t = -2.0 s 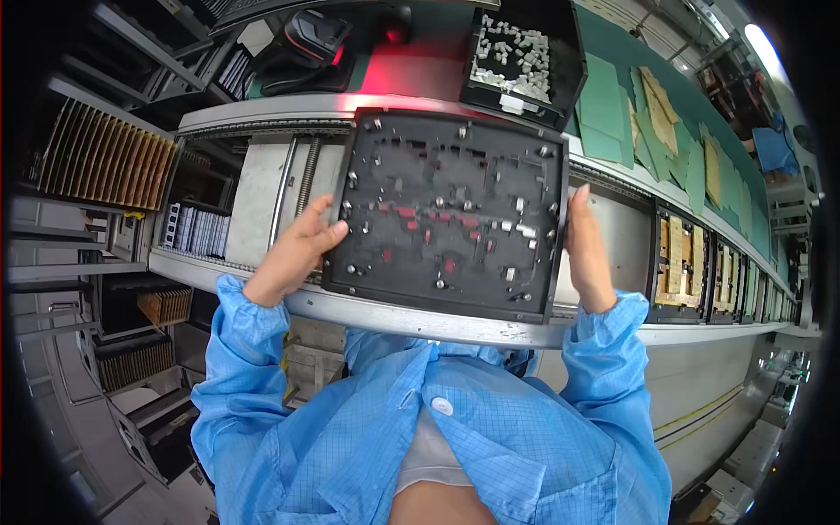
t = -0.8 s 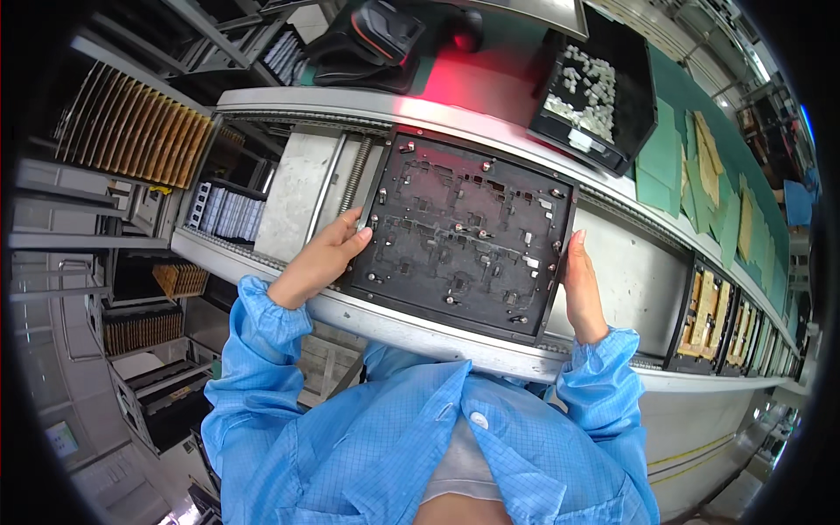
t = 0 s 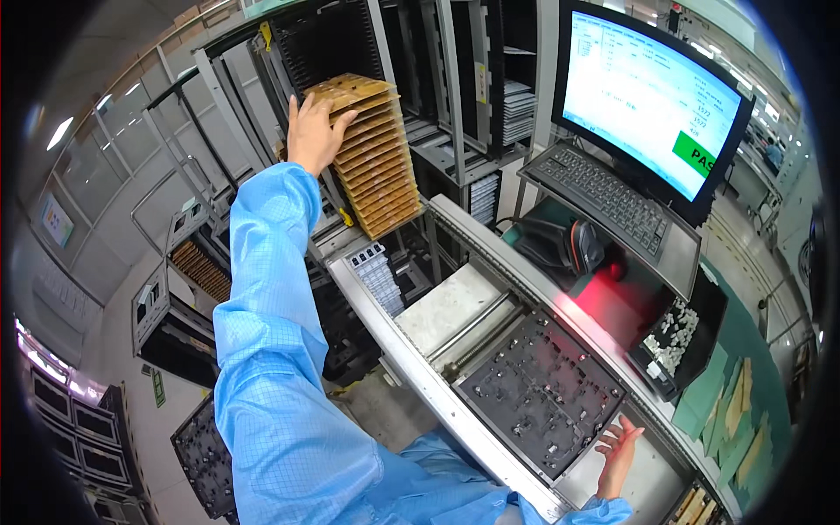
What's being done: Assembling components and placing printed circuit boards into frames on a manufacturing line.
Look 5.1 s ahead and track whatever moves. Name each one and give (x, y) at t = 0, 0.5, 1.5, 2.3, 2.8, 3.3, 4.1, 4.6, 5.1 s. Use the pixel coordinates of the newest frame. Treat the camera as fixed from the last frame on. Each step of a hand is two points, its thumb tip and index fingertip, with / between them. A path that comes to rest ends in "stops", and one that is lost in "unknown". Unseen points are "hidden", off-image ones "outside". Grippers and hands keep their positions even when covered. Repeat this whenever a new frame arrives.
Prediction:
yellow circuit board strip: (360, 92) (435, 141) (645, 334) (590, 357) (568, 422) (578, 382) (616, 351) (578, 382) (582, 387)
yellow circuit board strip: (331, 100) (388, 138) (616, 358) (537, 386) (557, 429) (565, 404) (455, 312) (425, 322) (429, 329)
left hand: (348, 112)/(328, 102) (359, 170)/(379, 147) (475, 346)/(477, 328) (506, 368)/(511, 345) (527, 417)/(523, 388) (564, 407)/(554, 370) (485, 313)/(455, 286) (445, 314)/(418, 292) (450, 321)/(423, 295)
right hand: (643, 427)/(621, 417) (657, 444)/(632, 428) (618, 364)/(622, 352) (539, 450)/(559, 424) (547, 451)/(573, 433) (574, 416)/(599, 400) (610, 361)/(622, 345) (574, 384)/(584, 357) (564, 415)/(579, 387)

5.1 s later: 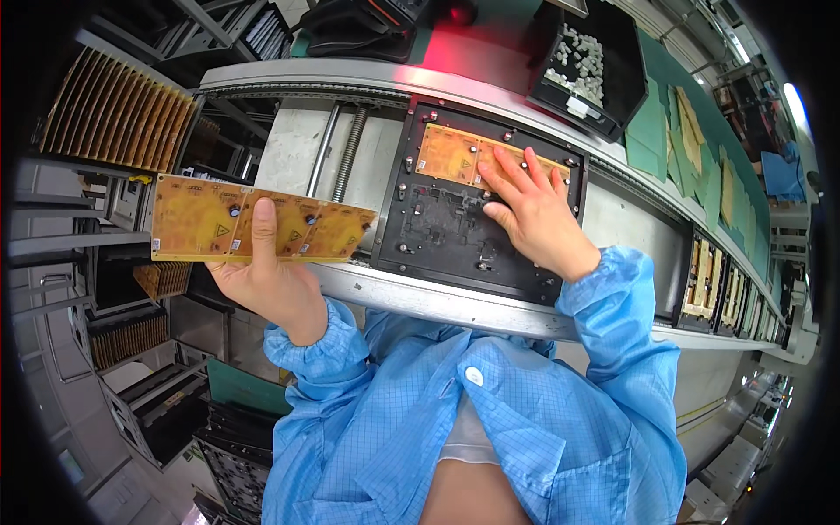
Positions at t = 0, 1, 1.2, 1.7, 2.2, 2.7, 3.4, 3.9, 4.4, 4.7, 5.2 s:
yellow circuit board strip: (493, 163) (513, 175) stops
yellow circuit board strip: (262, 223) (492, 231) (510, 236) stops
left hand: (265, 205)/(218, 201) (318, 230)/(297, 199) (402, 241)/(389, 196) (491, 211)/(487, 188) (496, 193)/(495, 179) (451, 215)/(453, 197) (428, 257)/(423, 244) (424, 235)/(420, 230) (420, 201)/(420, 195) (430, 190)/(432, 177) (421, 170)/(425, 169)
right hand: (494, 208)/(491, 167) (534, 231)/(517, 200) (541, 258)/(532, 221) (539, 257)/(541, 242) (518, 206)/(525, 199) (561, 259)/(568, 251) (554, 268)/(561, 271) (508, 270)/(512, 263) (507, 264)/(506, 242) stops

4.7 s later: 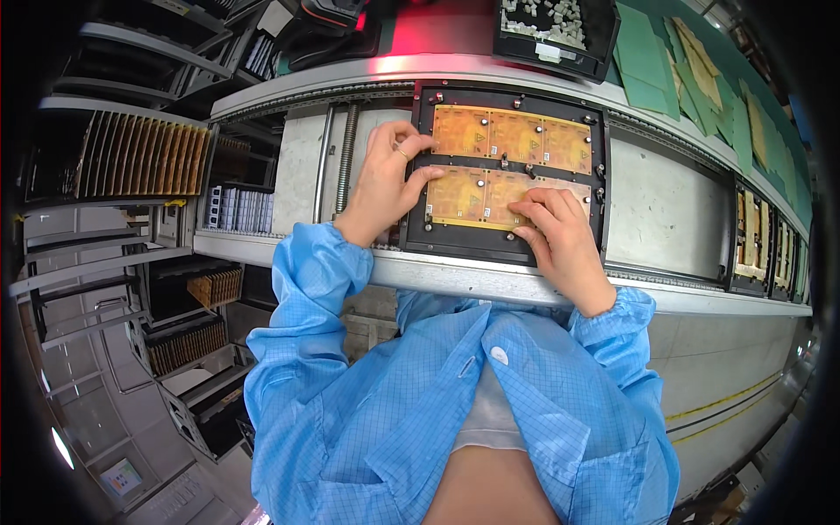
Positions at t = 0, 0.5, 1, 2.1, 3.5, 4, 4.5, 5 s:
left hand: (435, 166)/(434, 154) (425, 149)/(428, 147) (434, 117)/(422, 104) (502, 168)/(483, 112) (523, 198)/(532, 140) (522, 198)/(531, 140) (522, 196)/(532, 140) (557, 38)/(541, 8)
right hand: (526, 231)/(522, 207) (525, 231)/(521, 208) (524, 231)/(522, 209) (527, 111)/(543, 104) (615, 181)/(611, 168) (621, 190)/(617, 176) (620, 184)/(620, 180) (597, 201)/(595, 186)

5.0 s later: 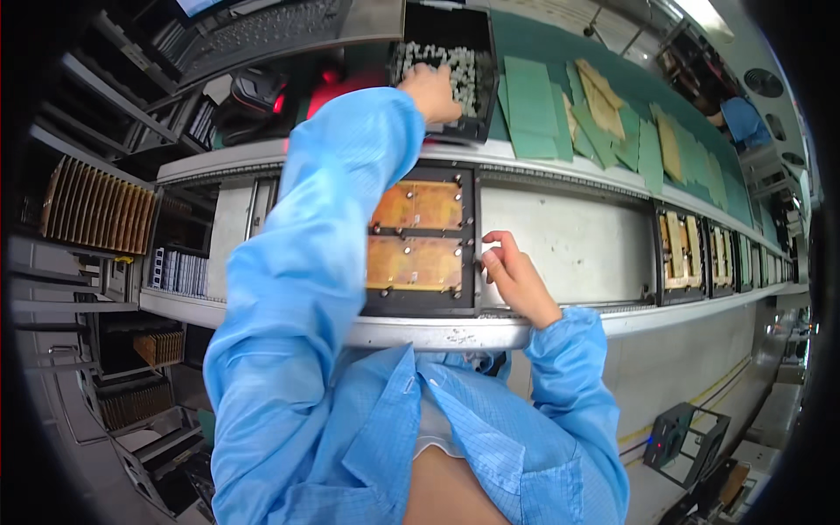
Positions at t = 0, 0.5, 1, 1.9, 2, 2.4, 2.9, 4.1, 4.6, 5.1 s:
handful of small white connectors: hidden (438, 90) (420, 175) (376, 270) stops
small white connector: hidden hidden hidden (349, 260) (345, 253) (326, 224) (329, 215) (332, 177) (341, 183) (345, 184)
small white connector: hidden hidden hidden (392, 251) (393, 252) (413, 255) (461, 208) (513, 193) stops
left hand: (451, 104)/(440, 76) (445, 99)/(444, 94) (424, 172)/(431, 169) (352, 268)/(356, 252) (354, 268)/(358, 255) (330, 226)/(333, 221) (333, 221)/(340, 207) (331, 179)/(333, 172) (338, 186)/(339, 179) (339, 186)/(343, 178)
right hand: (488, 253)/(488, 239) (497, 245)/(490, 237) (510, 236)/(501, 234) (419, 232)/(413, 221) (405, 248)/(400, 238) (426, 254)/(419, 243) (468, 217)/(462, 206) (520, 191)/(508, 180) stops

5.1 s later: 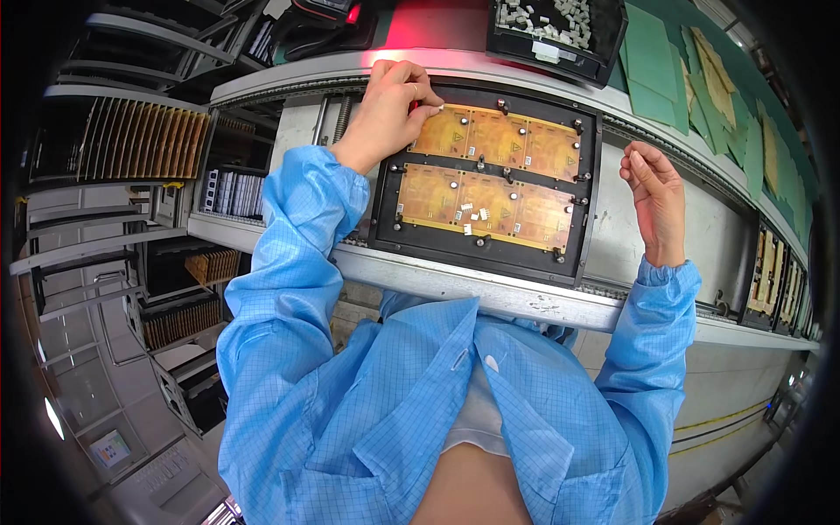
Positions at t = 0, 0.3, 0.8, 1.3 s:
small white connector: (629, 155) (602, 143) (551, 121) (552, 122)
left hand: (431, 109)/(436, 101) (435, 108)/(436, 102) (463, 198)/(473, 180) (458, 196)/(469, 181)
right hand: (638, 157)/(628, 141) (613, 146)/(606, 133) (567, 127)/(555, 116) (565, 126)/(549, 108)

